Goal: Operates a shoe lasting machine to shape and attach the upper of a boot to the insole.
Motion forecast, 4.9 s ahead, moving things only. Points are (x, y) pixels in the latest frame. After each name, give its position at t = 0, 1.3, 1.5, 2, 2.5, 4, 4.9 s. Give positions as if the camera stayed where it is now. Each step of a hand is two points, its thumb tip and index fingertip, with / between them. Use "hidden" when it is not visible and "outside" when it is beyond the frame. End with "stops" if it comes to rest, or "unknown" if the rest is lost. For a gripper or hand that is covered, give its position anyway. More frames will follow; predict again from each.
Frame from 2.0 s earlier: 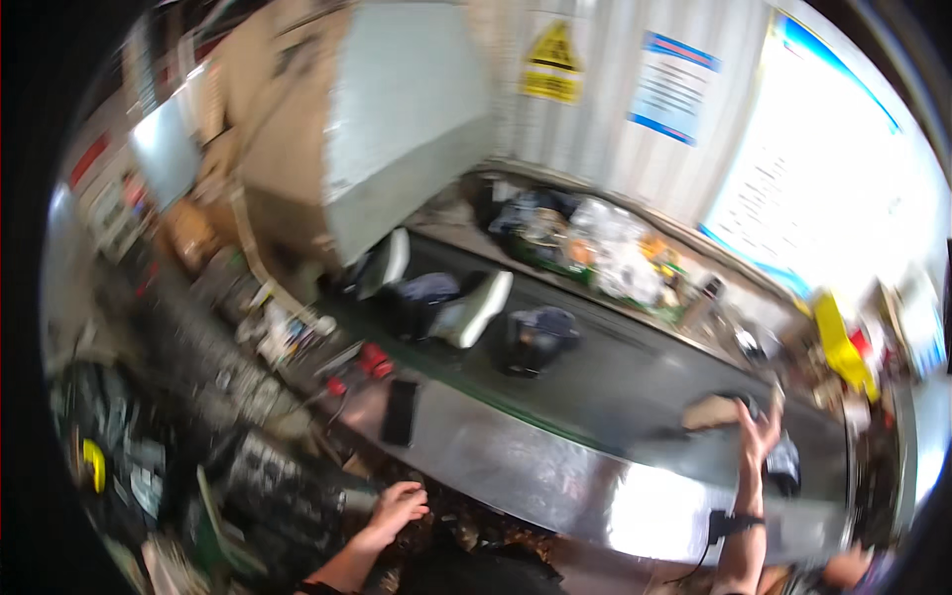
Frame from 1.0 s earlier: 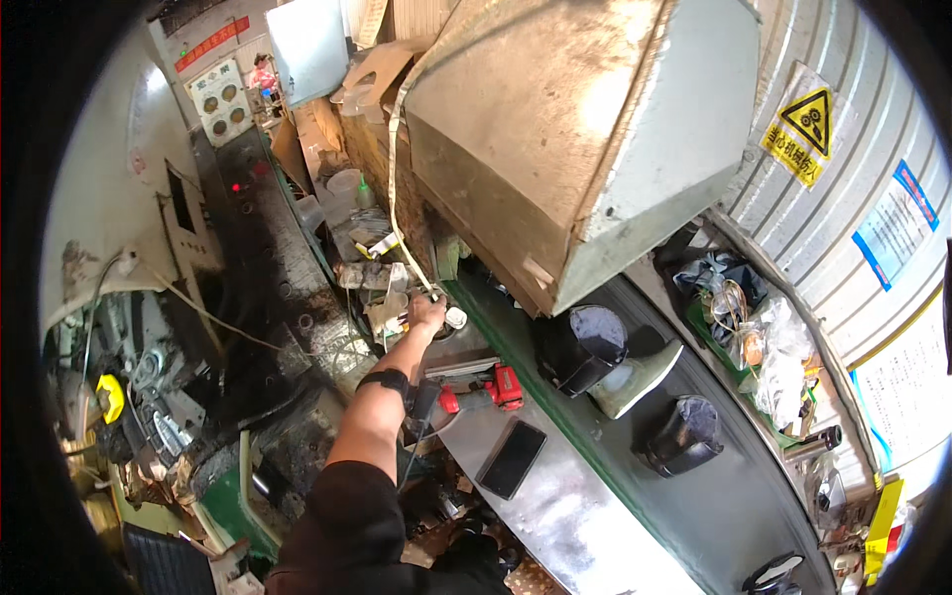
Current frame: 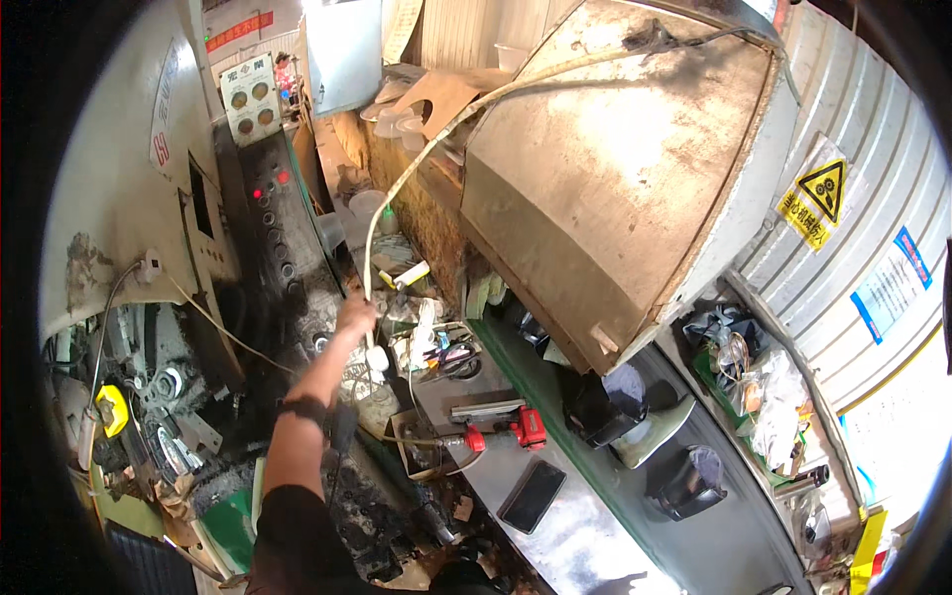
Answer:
cream hanging power cord: (439, 138) (652, 346) stops
black leather boot upper: (687, 482) (710, 493) (720, 530) outside outside outside outside
green shoe last: (654, 431) (654, 431) (654, 431) (679, 446) (673, 542) outside (642, 594)
left hand: (367, 299)/(364, 297) (532, 533)/(534, 525) (578, 529)/(579, 518) (643, 476)/(640, 429) (607, 543)/(638, 518) outside/(632, 573) outside/(620, 560)
right hand: (666, 519)/(681, 500) (686, 515)/(693, 528) (713, 549)/(721, 545) outside outside outside outside

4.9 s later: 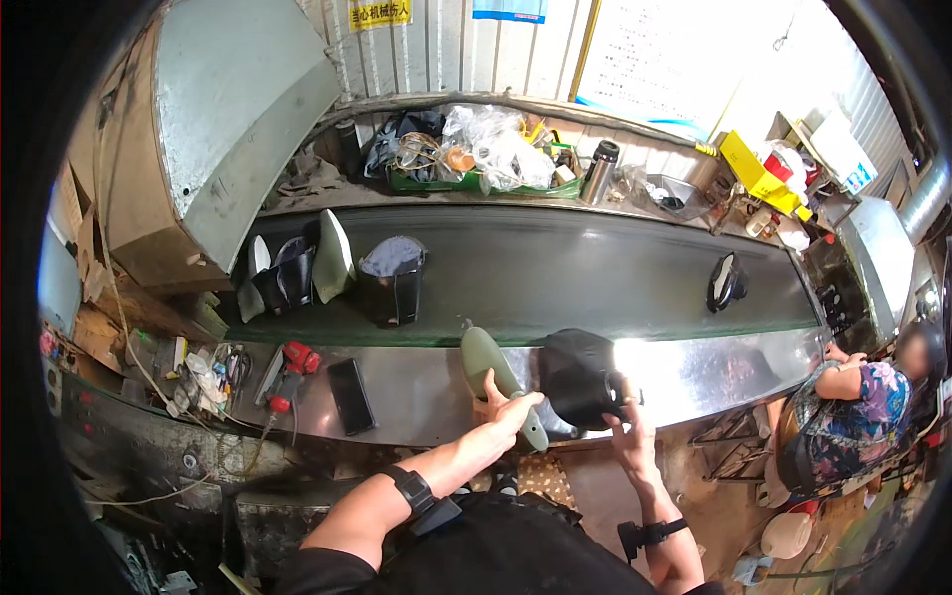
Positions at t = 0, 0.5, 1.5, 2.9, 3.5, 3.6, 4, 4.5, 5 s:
black leather boot upper: (580, 378) (507, 413) (511, 425) outside outside stops
green shoe last: (498, 384) (471, 342) (545, 466) outside outside outside outside stops
left hand: (533, 399)/(483, 373) (470, 349)/(474, 355) (481, 369)/(456, 366) outside outside outside stops
right hand: (607, 416)/(620, 403) (556, 496)/(567, 470) (556, 446)/(533, 453) outside outside outside outside stops

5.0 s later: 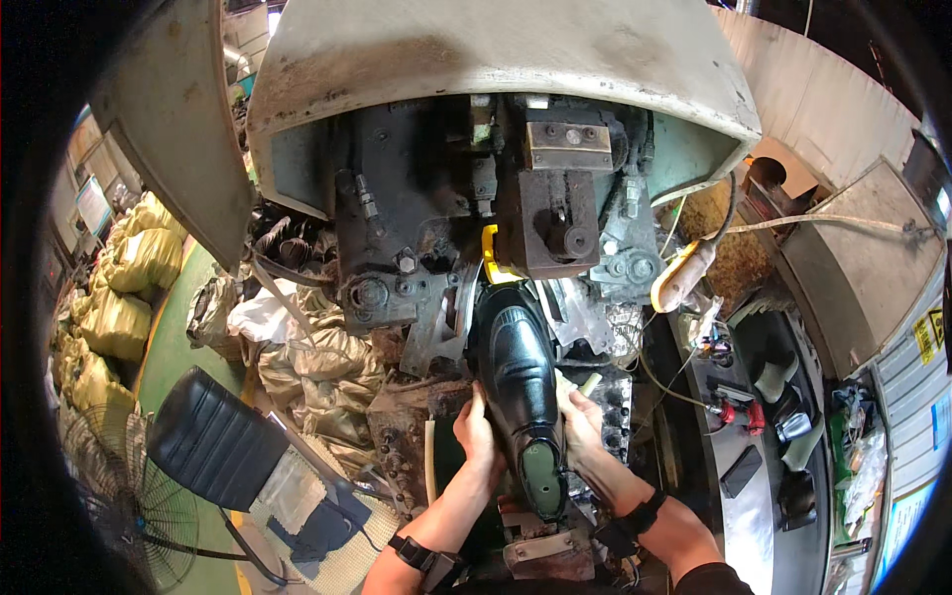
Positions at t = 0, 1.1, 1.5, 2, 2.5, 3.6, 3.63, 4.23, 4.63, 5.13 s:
green shoe last: (540, 473) (543, 475) (542, 476) (546, 477) (548, 473) (516, 425) (517, 425) (511, 432) stops
left hand: (473, 383)/(493, 389) (475, 385)/(493, 391) (472, 384)/(487, 393) (472, 377)/(491, 379) (460, 417)/(468, 419) (554, 452)/(503, 415) stops
right hand: (556, 388)/(549, 380) (558, 388)/(549, 386) (557, 382)/(549, 377) (557, 380)/(543, 376) (572, 405)/(563, 403) (586, 458)/(588, 453) (587, 456)/(590, 455) (587, 456)/(585, 441) (587, 455)/(585, 440) (588, 455)/(589, 447)

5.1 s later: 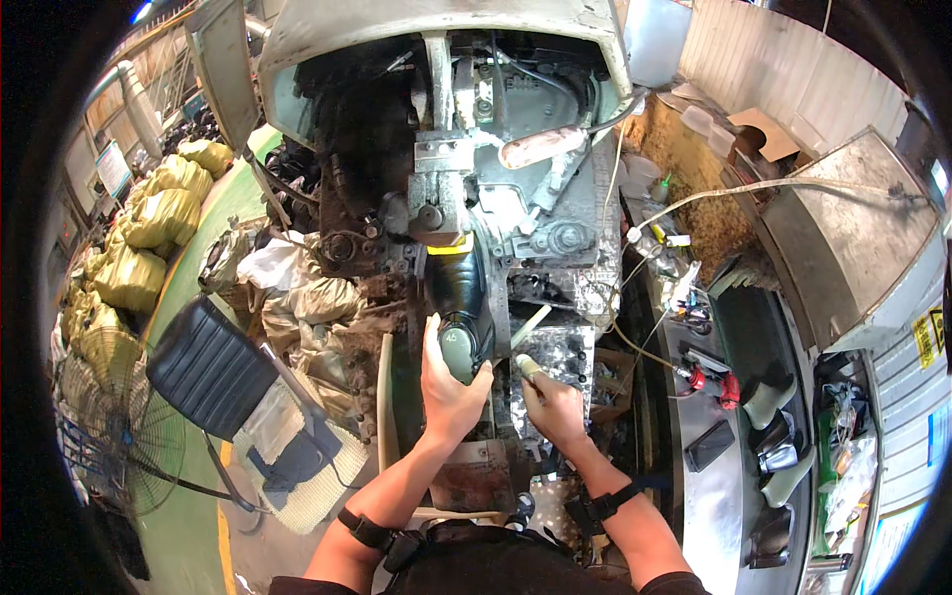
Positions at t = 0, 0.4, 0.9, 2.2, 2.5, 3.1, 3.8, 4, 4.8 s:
black leather boot upper: (455, 299) (456, 299) (460, 311) (642, 506) (694, 587) hidden hidden hidden hidden
green shoe last: (457, 353) (461, 351) (487, 355) (612, 564) outside hidden hidden hidden hidden
black leather boot upper: (769, 537) (769, 537) (769, 537) (769, 537) (769, 537) (769, 537) outside outside outside
green shoe last: (785, 480) (785, 480) (785, 480) (785, 480) (785, 480) (785, 480) (783, 487) (785, 497) (734, 581)
left hand: (481, 363)/(434, 317) (481, 364)/(436, 318) (463, 350)/(450, 321) (640, 431)/(640, 424) (676, 502)/(669, 500) (633, 481)/(629, 471) (760, 534)/(765, 510) (757, 561)/(765, 537) (678, 589)/outside
right hand: (529, 385)/(532, 377) (531, 384)/(533, 373) (474, 391)/(517, 340) (594, 584)/(666, 536) outside (736, 577)/outside outside outside outside

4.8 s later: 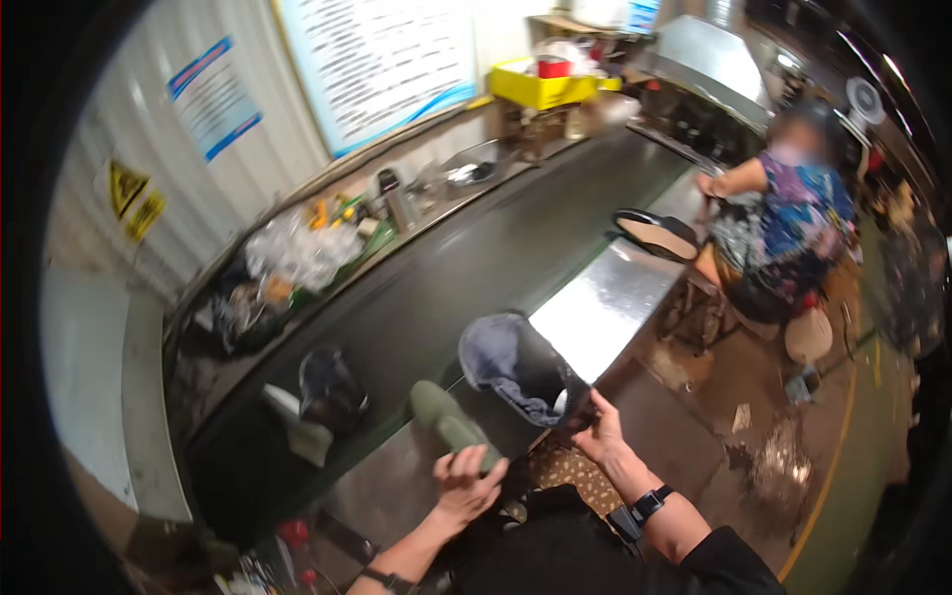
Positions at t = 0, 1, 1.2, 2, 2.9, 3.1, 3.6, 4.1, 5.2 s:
black leather boot upper: (519, 372) (482, 391) (477, 410) (461, 434) (472, 463) (441, 492) outside hidden hidden
green shoe last: (451, 422) (415, 423) (415, 423) hidden (528, 482) (505, 508) outside hidden hidden
left hand: (497, 488)/(499, 470) (498, 449)/(442, 405) (496, 439)/(441, 401) (418, 394)/(416, 401) (438, 426)/(412, 431) (405, 449)/(400, 455) outside unknown
right hand: (593, 392)/(581, 394) (627, 399)/(597, 383) (612, 406)/(589, 385) (528, 503)/(551, 442) (535, 480)/(530, 460) (544, 525)/(509, 460) outside outside outside

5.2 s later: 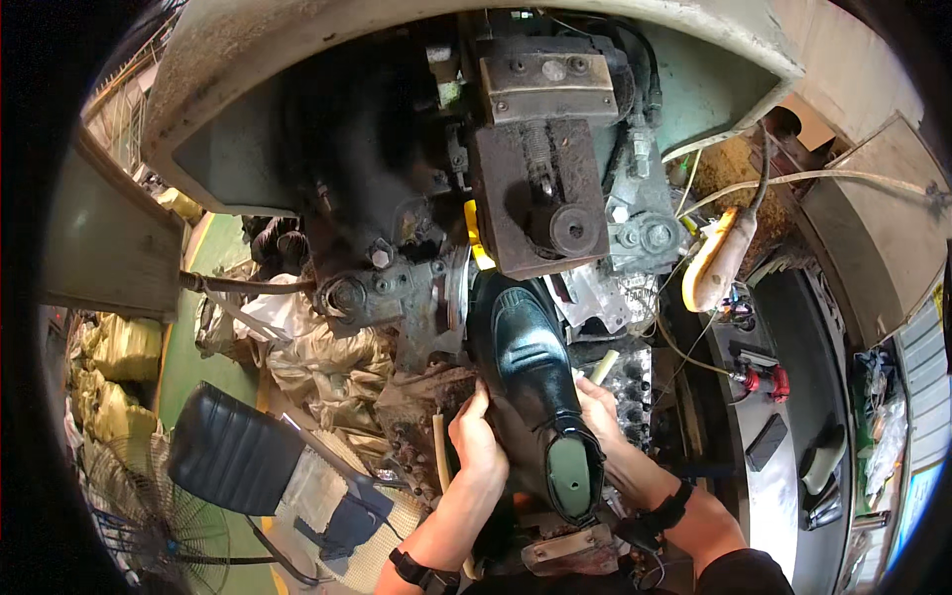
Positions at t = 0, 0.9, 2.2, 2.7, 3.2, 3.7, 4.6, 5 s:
green shoe last: (570, 473) (557, 479) (520, 457) hidden hidden hidden hidden hidden
black leather boot upper: (823, 506) (823, 506) (823, 506) (823, 506) (834, 527) outside outside outside
green shoe last: (823, 463) (823, 463) (823, 463) (823, 463) (823, 463) (826, 478) (795, 547) (803, 543)
left hand: (480, 383)/(494, 377) (474, 374)/(492, 376) (431, 443)/(438, 429) (736, 481)/(734, 476) (789, 502)/(790, 496) (812, 514)/(820, 479) (756, 567)/(769, 578) (817, 546)/(800, 550)
right hand: (563, 384)/(556, 370) (576, 371)/(562, 365) (718, 483)/(732, 476) (791, 544)/(787, 561) (810, 558)/(804, 559) outside outside outside

